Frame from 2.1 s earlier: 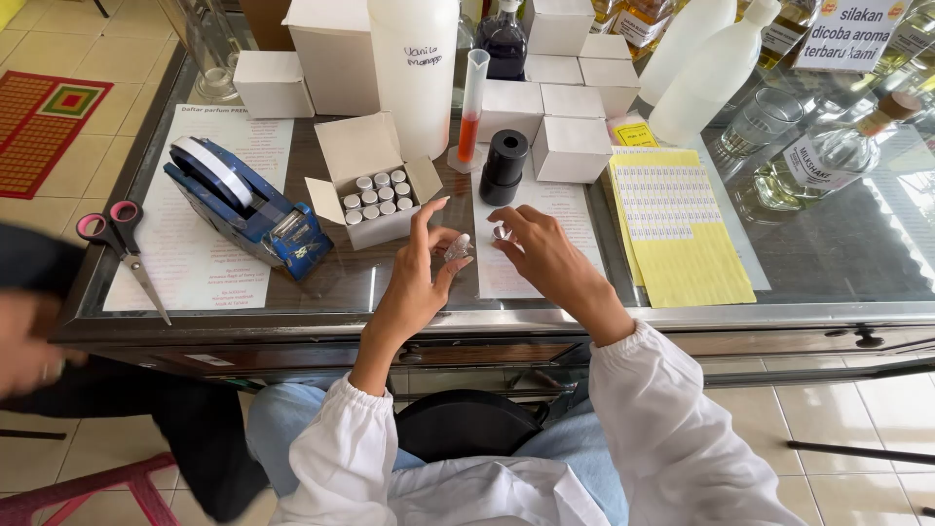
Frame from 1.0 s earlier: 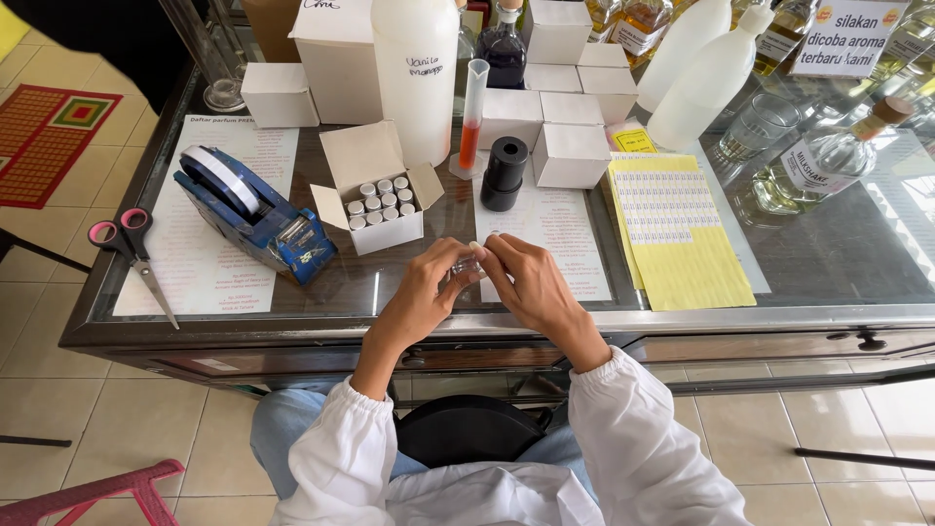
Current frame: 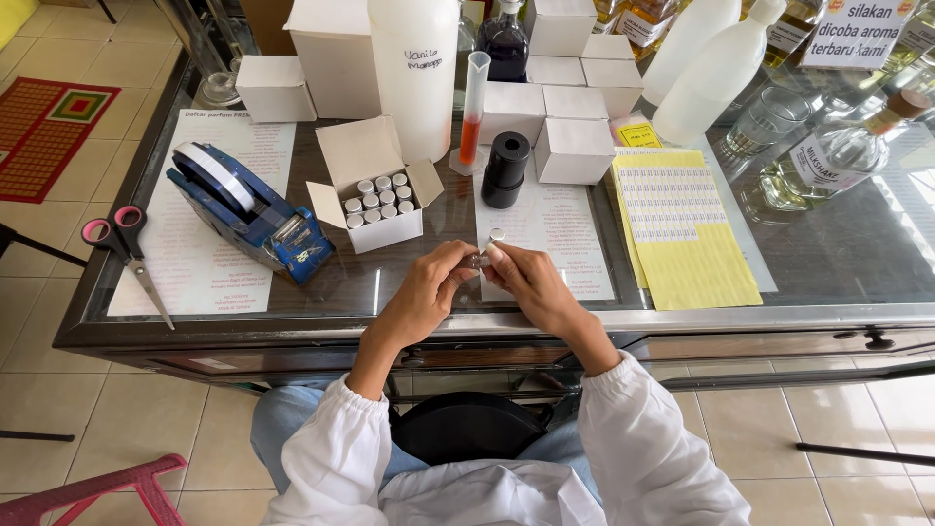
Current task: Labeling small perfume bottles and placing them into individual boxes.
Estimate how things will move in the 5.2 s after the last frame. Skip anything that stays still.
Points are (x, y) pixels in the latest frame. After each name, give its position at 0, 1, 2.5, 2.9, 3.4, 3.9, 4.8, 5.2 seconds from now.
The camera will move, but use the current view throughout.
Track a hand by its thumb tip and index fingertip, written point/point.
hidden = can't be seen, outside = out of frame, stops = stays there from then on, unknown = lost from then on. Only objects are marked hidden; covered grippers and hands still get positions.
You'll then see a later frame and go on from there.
small clear glass perfume bottle: (475, 262) (478, 267) (474, 250) (478, 250) (476, 242) (478, 246) (483, 246) (472, 241)
left hand: (477, 268)/(485, 268) (482, 278)/(482, 276) (475, 259)/(480, 259) (479, 257)/(482, 257) (475, 245)/(482, 237) (472, 250)/(477, 245) (460, 244)/(481, 234) (457, 236)/(473, 229)
right hand: (495, 249)/(493, 283) (497, 259)/(496, 282) (489, 236)/(491, 271) (495, 235)/(492, 271) (499, 241)/(483, 258) (495, 247)/(482, 256) (493, 257)/(493, 253) (491, 242)/(491, 259)

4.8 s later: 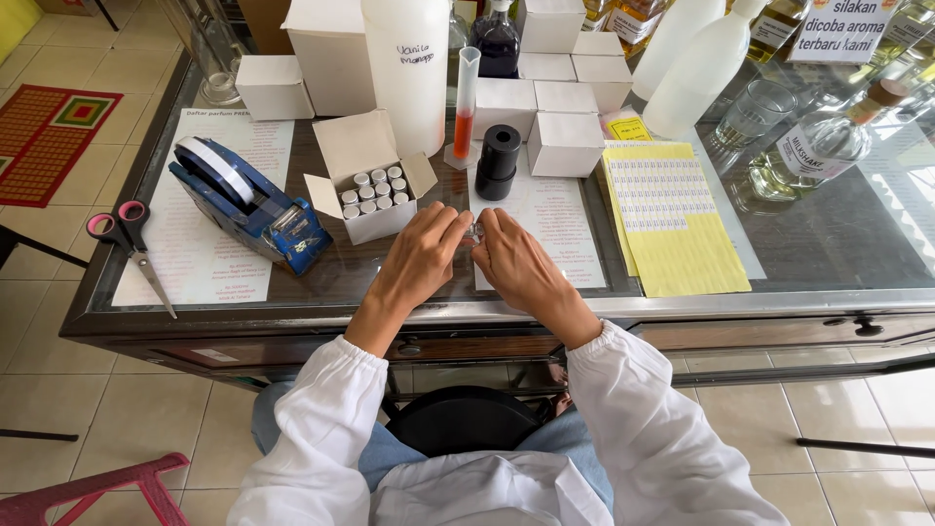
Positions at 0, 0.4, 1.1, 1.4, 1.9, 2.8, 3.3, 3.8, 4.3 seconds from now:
left hand: (450, 230)/(470, 220) (446, 223)/(462, 215) (470, 236)/(468, 227) (469, 235)/(471, 227) (469, 239)/(469, 230) (456, 232)/(468, 220) stops
right hand: (482, 243)/(482, 239) (478, 225)/(479, 243) (482, 218)/(494, 243) (482, 221)/(490, 250) (488, 229)/(492, 253) (475, 236)/(480, 239) (478, 226)/(479, 241) (472, 204)/(484, 239) (481, 203)/(482, 237)

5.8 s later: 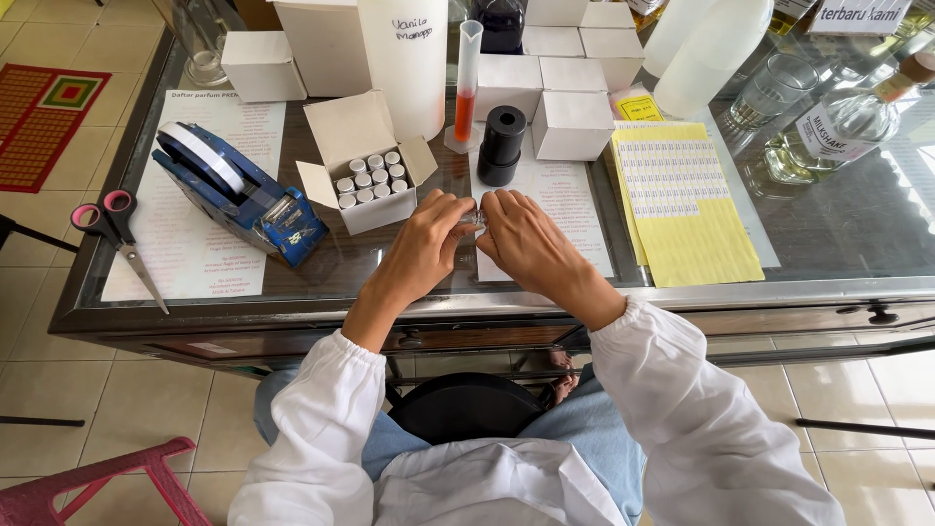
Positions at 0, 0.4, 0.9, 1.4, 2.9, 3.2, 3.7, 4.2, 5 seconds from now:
small clear glass perfume bottle: (470, 219) (466, 215) (456, 207) (443, 199) (433, 195) stops
small silver bottle cap: hidden hidden (487, 213) (487, 213) (486, 208) (461, 210) (449, 201) stops
left hand: (473, 227)/(479, 211) (467, 224)/(471, 210) (464, 216)/(463, 201) (458, 207)/(450, 188) (448, 201)/(438, 181) stops
right hand: (484, 228)/(489, 224) (481, 223)/(487, 231) (505, 208)/(508, 217) (513, 185)/(498, 178) (478, 225)/(472, 197) (460, 219)/(452, 201) (451, 218)/(444, 181) (479, 85)/(492, 38) (463, 99)/(483, 88)

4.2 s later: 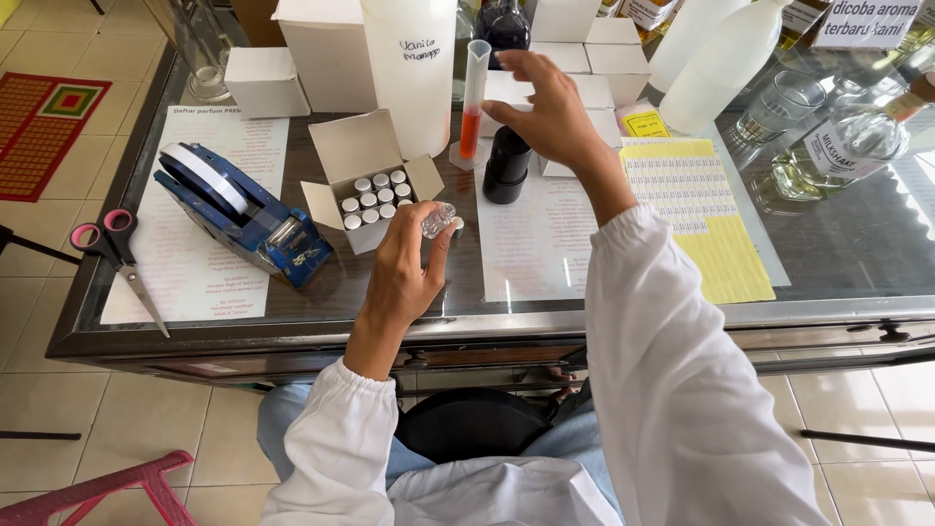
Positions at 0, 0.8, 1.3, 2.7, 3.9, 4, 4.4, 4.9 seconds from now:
small clear glass perfume bottle: (437, 221) (438, 218) (434, 220) (452, 225) (457, 218) stops
plastic graduated cylinder with orange liquid: (473, 102) (475, 104) (485, 94) (536, 212) (528, 203) (529, 202) (537, 199) (541, 196)
left hand: (451, 228)/(440, 209) (450, 228)/(439, 208) (449, 228)/(437, 209) (471, 232)/(454, 213) (474, 221)/(458, 208) stops
right hand: (486, 106)/(499, 59) (470, 120)/(489, 109) (480, 111)/(486, 91) (516, 230)/(532, 193) (528, 207)/(527, 188) (527, 209)/(522, 190) (534, 205)/(522, 188) (540, 201)/(524, 186)

